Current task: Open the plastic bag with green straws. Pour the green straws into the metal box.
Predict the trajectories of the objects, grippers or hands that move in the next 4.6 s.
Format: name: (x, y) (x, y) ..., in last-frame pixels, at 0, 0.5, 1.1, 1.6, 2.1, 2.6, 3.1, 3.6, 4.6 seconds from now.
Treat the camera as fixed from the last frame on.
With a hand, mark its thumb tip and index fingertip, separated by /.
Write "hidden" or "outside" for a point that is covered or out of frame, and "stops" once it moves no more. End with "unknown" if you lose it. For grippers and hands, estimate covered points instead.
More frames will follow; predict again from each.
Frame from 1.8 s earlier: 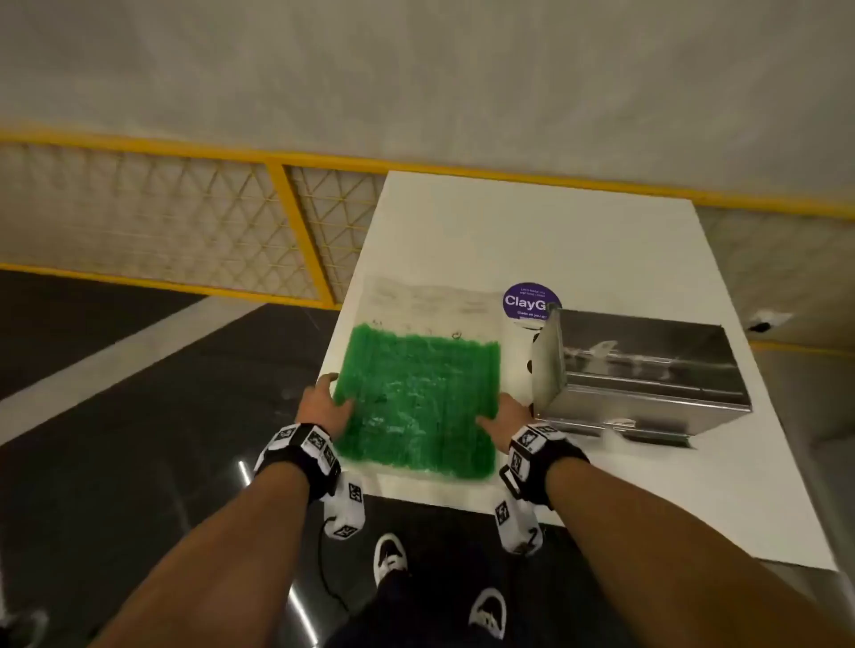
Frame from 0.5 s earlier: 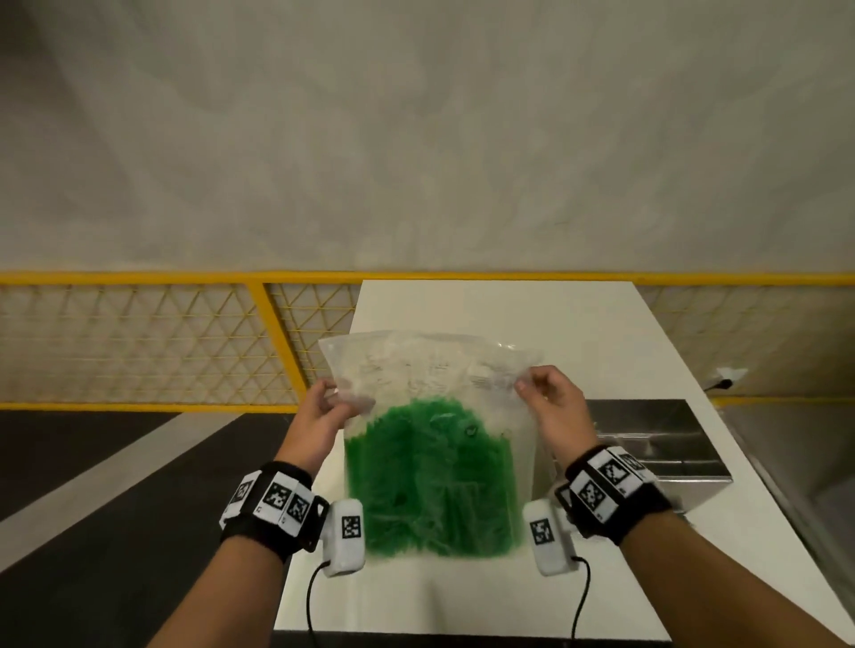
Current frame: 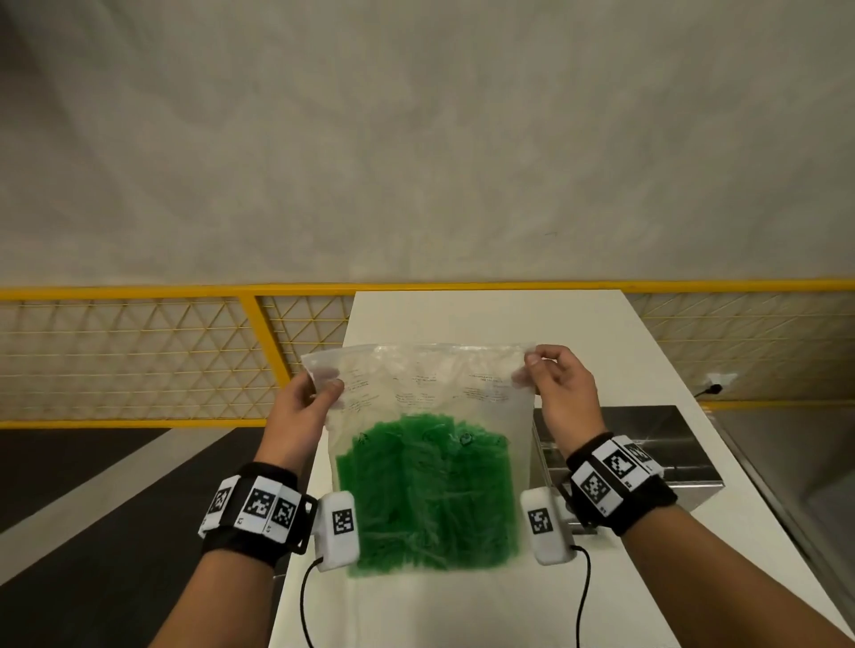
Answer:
clear plastic bag: (426, 454) (436, 454) (439, 458) (446, 446) (446, 446) (443, 418) (449, 439) (443, 439) (455, 458)
bundle of green straws: (427, 494) (453, 499) (434, 496) (446, 488) (449, 488) (431, 453) (433, 471) (437, 473) (444, 474)
left hand: (337, 382)/(340, 370) (483, 351)/(484, 329) (397, 352)/(394, 355) (369, 423)/(348, 368) (401, 473)/(397, 444) (420, 458)/(406, 422) (412, 504)/(414, 495) (414, 521)/(416, 489) (434, 516)/(415, 440)
right hand: (530, 355)/(527, 355) (507, 355)/(502, 356) (541, 352)/(538, 355) (565, 350)/(560, 354) (488, 469)/(521, 398) (458, 470)/(455, 430) (464, 507)/(453, 486) (436, 501)/(451, 459) (435, 527)/(449, 499)

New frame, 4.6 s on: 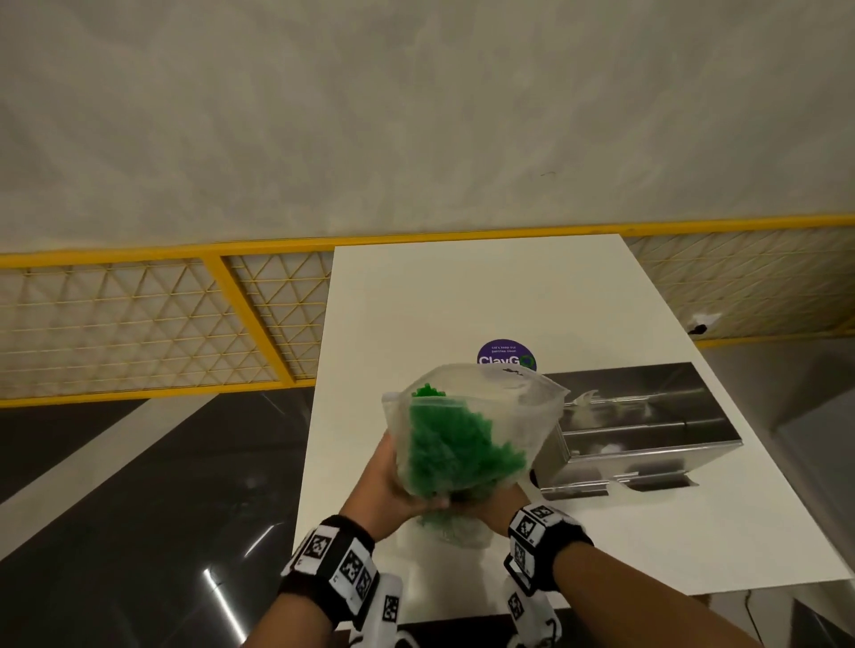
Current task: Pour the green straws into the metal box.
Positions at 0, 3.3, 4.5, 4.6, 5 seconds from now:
clear plastic bag: (465, 434) (440, 482) (653, 407) stops
bundle of green straws: (454, 452) (458, 405) (661, 401) (669, 404) (662, 401)
left hand: (450, 502)/(422, 420) (456, 514)/(414, 415) (602, 434)/(599, 377) (603, 435)/(602, 380) (640, 440)/(615, 358)
right hand: (447, 505)/(458, 472) (443, 457)/(451, 443) (669, 390)/(635, 424) (697, 417)/(675, 435) (668, 442)/(676, 381)

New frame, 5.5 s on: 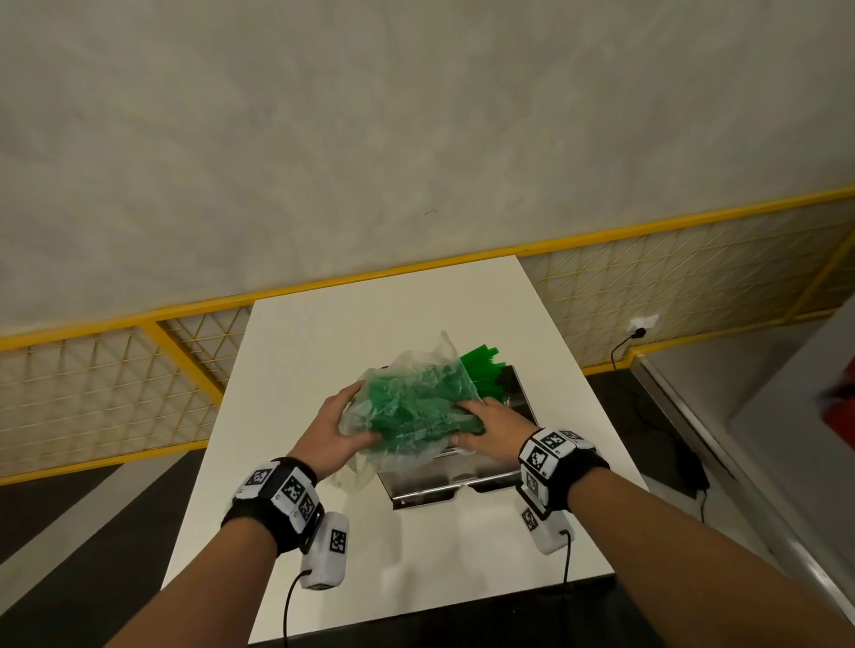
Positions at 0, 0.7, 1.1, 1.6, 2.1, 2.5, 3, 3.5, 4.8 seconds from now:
clear plastic bag: (412, 405) (423, 404) (421, 401) (412, 396) (397, 393) (401, 385) (394, 376) (347, 334) (236, 313)
bundle of green straws: (430, 399) (438, 405) (438, 408) (429, 407) (430, 414) (414, 400) (414, 402) (411, 408) (415, 415)
left hand: (388, 436)/(367, 384) (380, 431)/(368, 390) (372, 413)/(364, 376) (370, 401)/(369, 368) (299, 433)/(283, 376) (367, 417)/(348, 398) (370, 387)/(359, 378) (307, 337)/(279, 321) (192, 337)/(208, 320)
right hand: (449, 439)/(456, 404) (488, 374)/(468, 355) (504, 397)/(478, 375) (510, 430)/(509, 424) (509, 420)/(495, 403) (464, 439)/(458, 379) (450, 443)/(453, 383) stops

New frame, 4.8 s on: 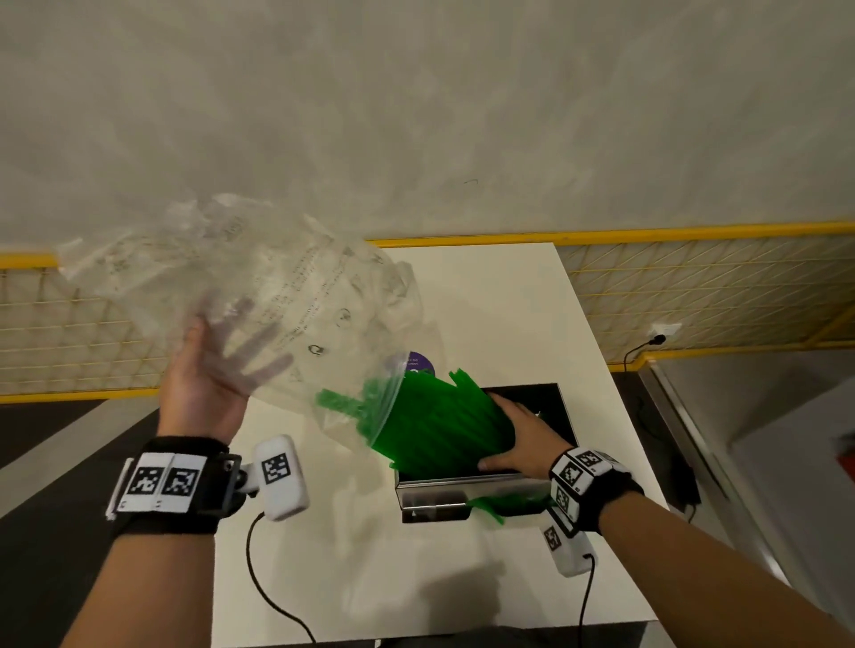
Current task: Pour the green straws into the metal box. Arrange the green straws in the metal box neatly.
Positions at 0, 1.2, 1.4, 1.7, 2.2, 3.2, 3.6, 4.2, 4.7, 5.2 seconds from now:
clear plastic bag: (261, 307) (268, 460) stops
bundle of green straws: (441, 424) (433, 424) (432, 423) (435, 425) (429, 426) (439, 428) (438, 431) (479, 428) (487, 422) (485, 420)
single green straw: hidden hidden hidden hidden hidden hidden (497, 361) (497, 361) (539, 302) (545, 321)
left hand: (196, 316)/(217, 295) (203, 513)/(209, 529) (110, 471)/(72, 480) (378, 372)/(347, 354) (378, 382)/(382, 391) (413, 397)/(406, 394) (401, 390)/(400, 387) (450, 410)/(427, 370) (455, 424)/(447, 409) (456, 425)/(450, 409)
right hand: (479, 466)/(489, 390) (480, 470)/(490, 392) (481, 466)/(493, 390) (469, 470)/(478, 395) (462, 470)/(456, 393) (471, 465)/(465, 400) (465, 462)/(454, 396) (509, 410)/(500, 374) (573, 338)/(573, 319) (580, 351)/(583, 351)

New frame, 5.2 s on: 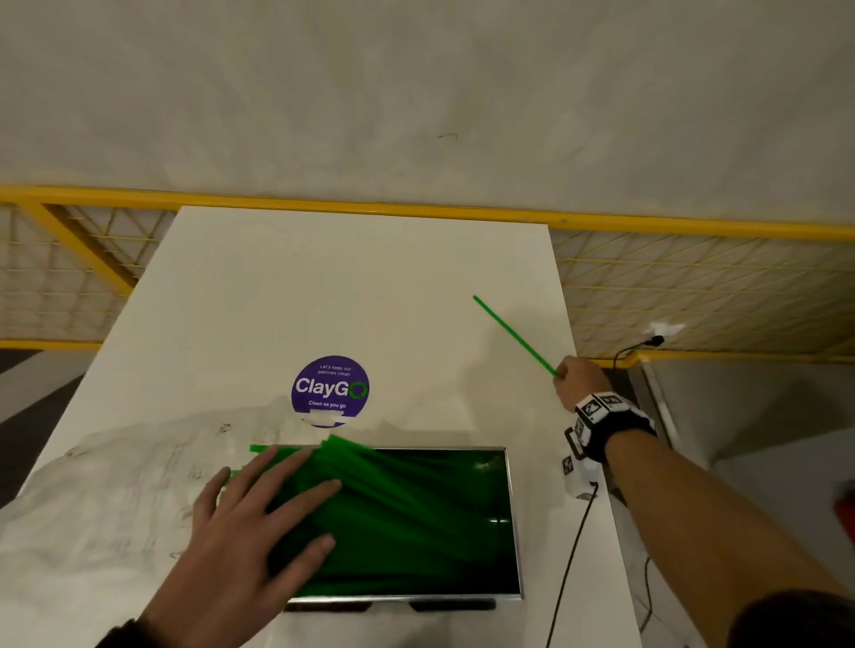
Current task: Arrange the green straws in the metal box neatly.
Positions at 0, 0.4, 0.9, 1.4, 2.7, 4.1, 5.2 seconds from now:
bundle of green straws: (381, 521) (335, 559) (330, 539) (333, 539) (335, 524) (334, 536) (335, 555)
single green straw: (516, 337) (478, 374) (343, 516) (290, 586) (290, 586) (290, 586) hidden
left hand: (327, 538)/(339, 491) (291, 525)/(296, 435) (269, 485)/(255, 420) (289, 532)/(262, 444) (261, 463)/(275, 466) (253, 512)/(251, 457) (197, 534)/(222, 461)
right hand: (556, 377)/(560, 376) (550, 457)/(545, 451) (428, 558)/(418, 496) (372, 563)/(439, 445) (364, 548)/(362, 464) (260, 580)/(299, 514) (240, 595)/(253, 489)

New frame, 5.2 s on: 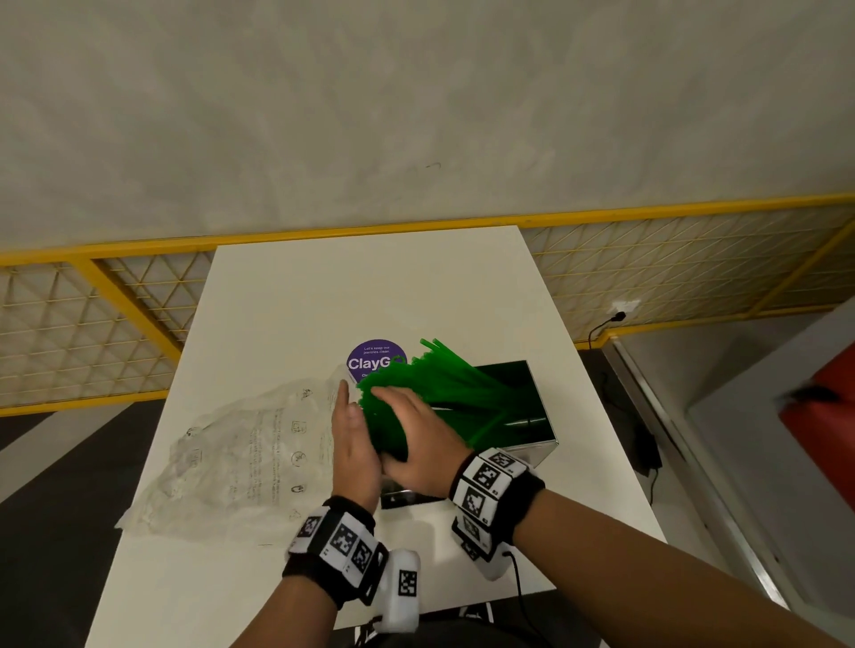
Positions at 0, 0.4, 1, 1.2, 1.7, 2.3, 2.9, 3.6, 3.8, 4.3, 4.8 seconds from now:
bundle of green straws: (444, 401) (438, 402) (427, 402) (425, 404) (423, 412) (416, 410) (411, 408) (419, 402) (425, 401) (428, 408) (434, 401)
left hand: (354, 404)/(344, 379) (333, 399)/(350, 381) (410, 401)/(383, 380) (403, 386)/(367, 371) (402, 393)/(386, 383) (369, 384)/(370, 381) (362, 381)/(362, 375) (409, 392)/(376, 353) (403, 391)/(388, 365) (384, 405)/(360, 386) (382, 404)/(372, 419)
right hand: (379, 453)/(372, 389) (371, 476)/(345, 464) (434, 437)/(450, 378) (437, 430)/(449, 377) (429, 448)/(438, 381) (434, 441)/(424, 370) (435, 438)/(420, 363) (435, 429)/(442, 382) (436, 441)/(439, 383) (457, 448)/(458, 412) (417, 448)/(428, 413)

